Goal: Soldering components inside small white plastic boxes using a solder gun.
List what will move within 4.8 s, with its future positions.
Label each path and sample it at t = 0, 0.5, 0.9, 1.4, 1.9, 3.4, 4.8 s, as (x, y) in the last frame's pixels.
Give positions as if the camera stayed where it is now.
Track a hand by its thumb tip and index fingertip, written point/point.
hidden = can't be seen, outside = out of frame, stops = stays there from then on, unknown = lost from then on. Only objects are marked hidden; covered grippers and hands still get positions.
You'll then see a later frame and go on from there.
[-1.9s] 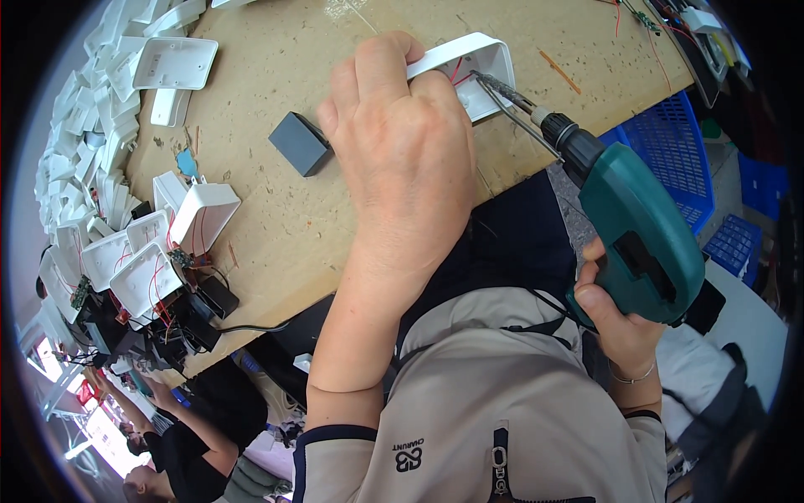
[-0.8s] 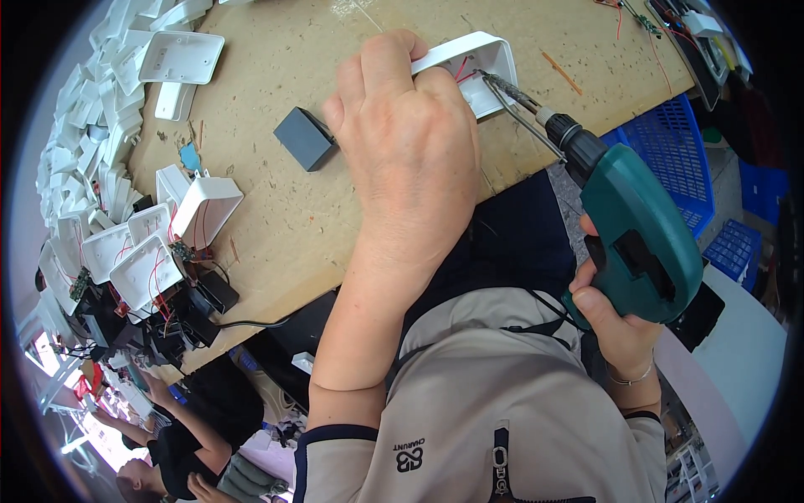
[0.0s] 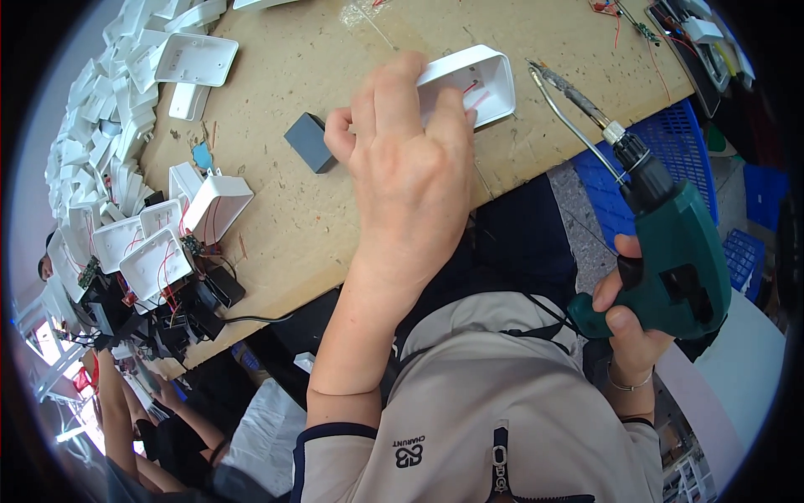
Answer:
green solder gun: (672, 245) (675, 229) (675, 230) (675, 245) (642, 242) (651, 270) (633, 246)
white plastic box: (462, 88) (444, 93) (444, 93) (444, 91) (455, 87) (472, 85) (469, 84)
black module with red wires: (312, 142) (312, 142) (316, 140) (314, 140) (301, 154) (329, 140) (329, 140)
left hand: (453, 128)/(445, 104) (459, 169)/(477, 131) (457, 158)/(474, 140) (461, 144)/(474, 129) (454, 112)/(449, 103) (469, 108)/(464, 99) (456, 93)/(453, 87)
right hand: (610, 308)/(644, 226) (616, 293)/(654, 212) (619, 291)/(655, 213) (613, 307)/(648, 226) (588, 304)/(610, 244) (597, 323)/(620, 259) (577, 312)/(599, 247)

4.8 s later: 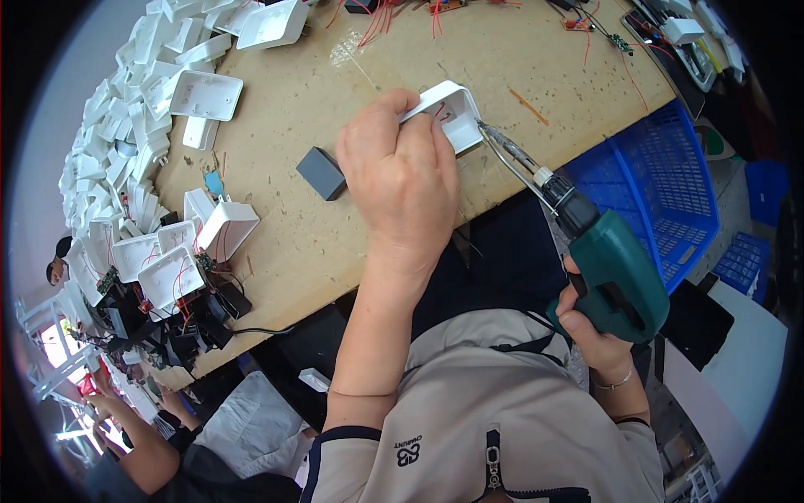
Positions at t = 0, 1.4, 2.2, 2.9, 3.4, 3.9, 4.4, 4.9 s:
green solder gun: (609, 258) (590, 223) (592, 223) (594, 225) (596, 226) (600, 234) (644, 241) (678, 207)
white plastic box: (442, 118) (441, 115) (442, 115) (444, 116) (443, 116) (442, 115) (442, 120) (368, 196)
left hand: (431, 128)/(427, 122) (432, 128)/(428, 127) (433, 126)/(429, 132) (434, 130)/(430, 133) (435, 129)/(430, 132) (434, 128)/(429, 131) (452, 141)/(430, 125) (413, 193)/(384, 147)
right hand: (556, 323)/(575, 261) (551, 285)/(557, 239) (558, 282)/(566, 248) (549, 289)/(561, 259) (555, 297)/(565, 231) (554, 305)/(571, 235) (581, 305)/(611, 230) (633, 259)/(641, 186)

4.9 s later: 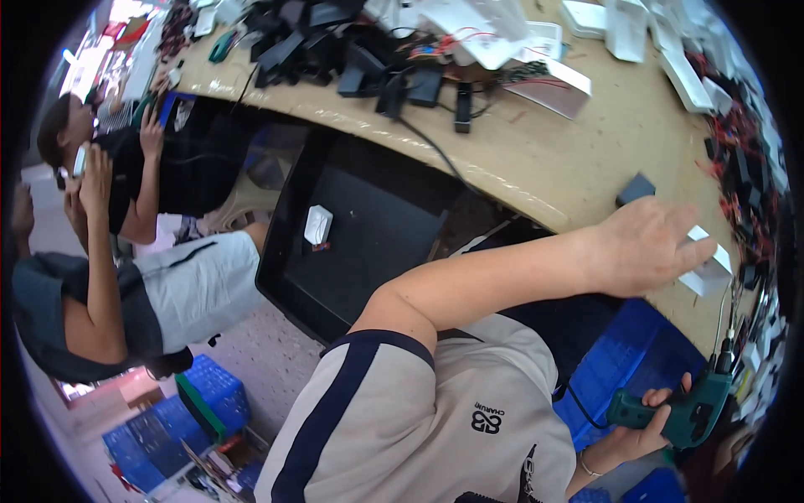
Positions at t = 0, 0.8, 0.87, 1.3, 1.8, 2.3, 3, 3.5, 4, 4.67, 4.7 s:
green solder gun: (699, 405) (708, 387) (700, 395) (721, 389) (707, 393) (719, 388) (712, 394) (712, 388) (713, 387) (721, 370) (722, 368)
white plastic box: (703, 262) (354, 210) (354, 210) (354, 210) hidden hidden hidden hidden hidden hidden hidden
white plastic box: (626, 28) (626, 28) (626, 28) (626, 28) (626, 28) (612, 30) (691, 225) (698, 226) stops
white plastic box: (686, 78) (686, 78) (686, 78) (686, 78) (686, 78) (686, 78) (686, 78) (666, 97) (670, 103) stops
left hand: (671, 264)/(700, 243) (463, 290)/(478, 265) (512, 348)/(538, 323) outside/(308, 502) unknown
right hand: (668, 405)/(690, 381) (672, 391)/(696, 360) (669, 393)/(695, 364) (660, 408)/(688, 386) (683, 395)/(709, 377) (691, 397)/(716, 369) (688, 400)/(712, 374) (688, 394)/(710, 368) (689, 394)/(710, 368) (694, 384)/(714, 349) (695, 384)/(715, 347)

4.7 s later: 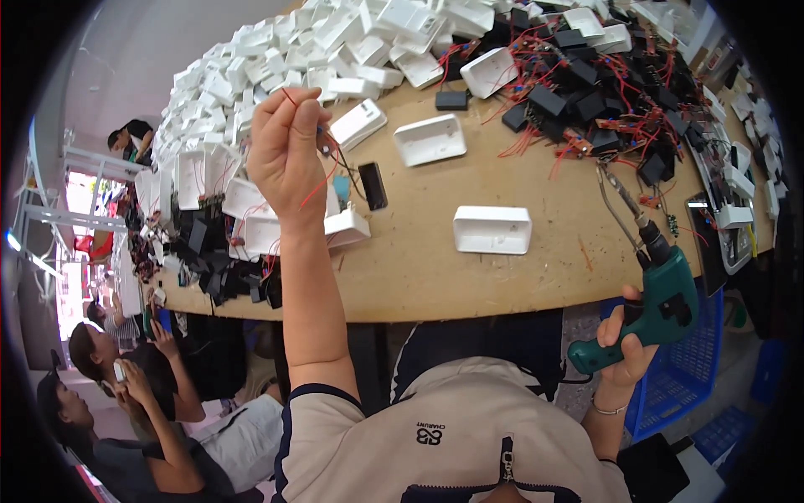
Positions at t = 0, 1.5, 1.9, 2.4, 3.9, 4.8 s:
green solder gun: (665, 292) (618, 270) (622, 337) (579, 366) (576, 339) (576, 339)
white plastic box: (492, 230) (492, 230) (499, 225) (509, 225) hidden (510, 226)
black module with red wires: (372, 185) hidden (402, 288) stops
left hand: (313, 101)/(316, 86) (472, 243)/(480, 230) (489, 247)/(486, 248) (495, 235)/(494, 230) unknown
right hand: (629, 338)/(645, 278) (577, 310)/(602, 256) (564, 368)/(602, 322) (526, 391)/(542, 368) (526, 371)/(544, 346) (527, 375)/(545, 355)

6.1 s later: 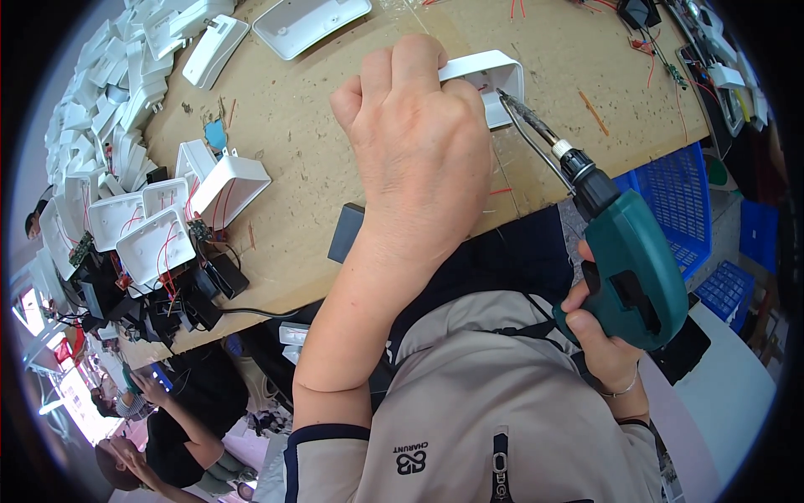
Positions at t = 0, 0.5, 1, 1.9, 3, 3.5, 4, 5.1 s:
green solder gun: (629, 251) (669, 284) (679, 277) (648, 267) (637, 221) stops
white plastic box: (479, 91) (460, 97) (460, 97) (480, 91) stops
left hand: (460, 107)/(452, 103) (470, 191)/(472, 174) (485, 211)/(491, 197) (451, 113)/(453, 106) (458, 98)/(455, 93) (460, 99)/(457, 93) (458, 108)/(455, 113) (461, 96)/(458, 91)
right hand: (563, 325)/(592, 251) (595, 334)/(633, 258) (610, 327)/(645, 250) (590, 325)/(619, 252) (582, 286)/(603, 218) (581, 282)/(598, 229) (582, 282)/(596, 242) (577, 287)/(604, 211)

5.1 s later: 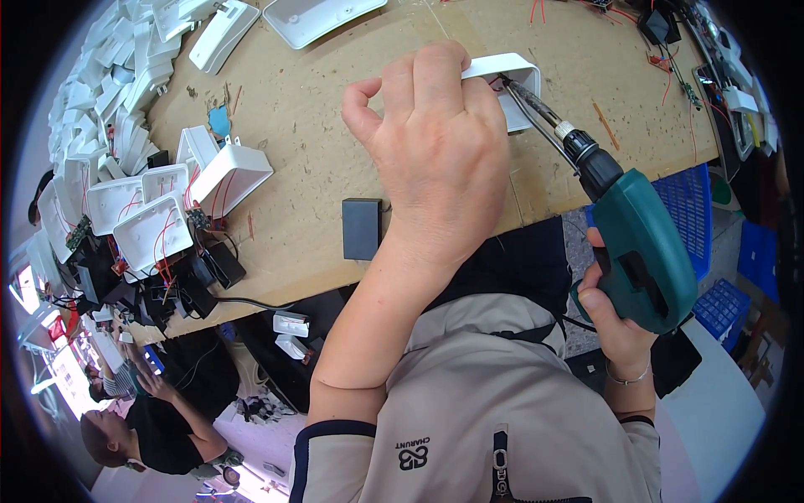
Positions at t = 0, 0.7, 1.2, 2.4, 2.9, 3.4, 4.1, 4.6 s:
green solder gun: (636, 235) (654, 273) (683, 276) (695, 252) (700, 235) (700, 222) (702, 240) (664, 143)
white plastic box: (498, 93) (497, 92) (475, 102) (146, 240) stops
white plastic box: (324, 14) (324, 14) (324, 14) (336, 1) (508, 104) stops
black module with red wires: hidden hidden hidden outside outside outside (282, 48) (274, 64)
black module with red wires: hidden hidden hidden hidden hidden outside (308, 135) (337, 158)
white plastic box: hidden hidden hidden outside outside outside (225, 46) (219, 60)
left hand: (473, 100)/(470, 94) (474, 100)/(469, 92) (478, 149)/(435, 70) (303, 11)/outside outside outside (341, 101)/(323, 66) (414, 175)/(415, 165)
right hand: (574, 300)/(608, 226) (581, 330)/(616, 254) (615, 326)/(653, 249) (640, 293)/(677, 228) (651, 270)/(681, 212) (658, 255)/(684, 202) (655, 280)/(684, 214) (639, 201)/(631, 114)

